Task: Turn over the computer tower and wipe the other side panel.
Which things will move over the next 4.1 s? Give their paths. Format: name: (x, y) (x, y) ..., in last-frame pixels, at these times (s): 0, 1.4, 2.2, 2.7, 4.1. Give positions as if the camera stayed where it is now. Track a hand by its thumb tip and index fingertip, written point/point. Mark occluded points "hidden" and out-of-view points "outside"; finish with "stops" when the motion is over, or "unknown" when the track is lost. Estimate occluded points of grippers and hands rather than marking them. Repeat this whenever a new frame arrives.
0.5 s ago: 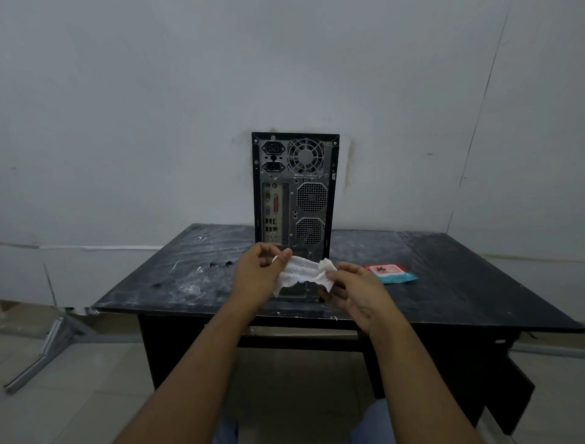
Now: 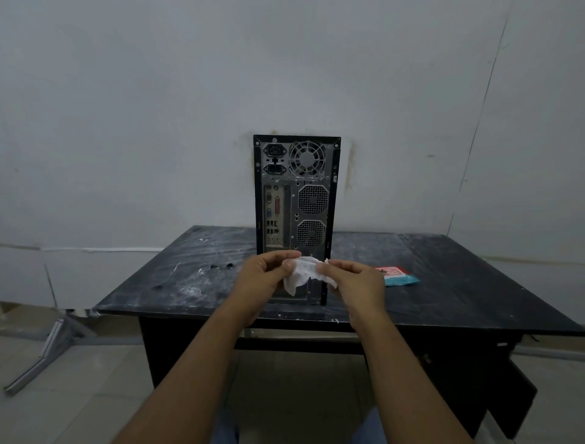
white wet wipe: (304, 272) (305, 271) (300, 267) (312, 273) (377, 300)
left hand: (292, 263)/(299, 257) (262, 268)/(272, 266) (273, 251)/(280, 250) (279, 269)/(283, 266) (359, 295)/(350, 282)
right hand: (319, 266)/(326, 265) (353, 273)/(343, 268) (317, 277)/(314, 274) (340, 265)/(341, 256) (397, 287)/(407, 280)

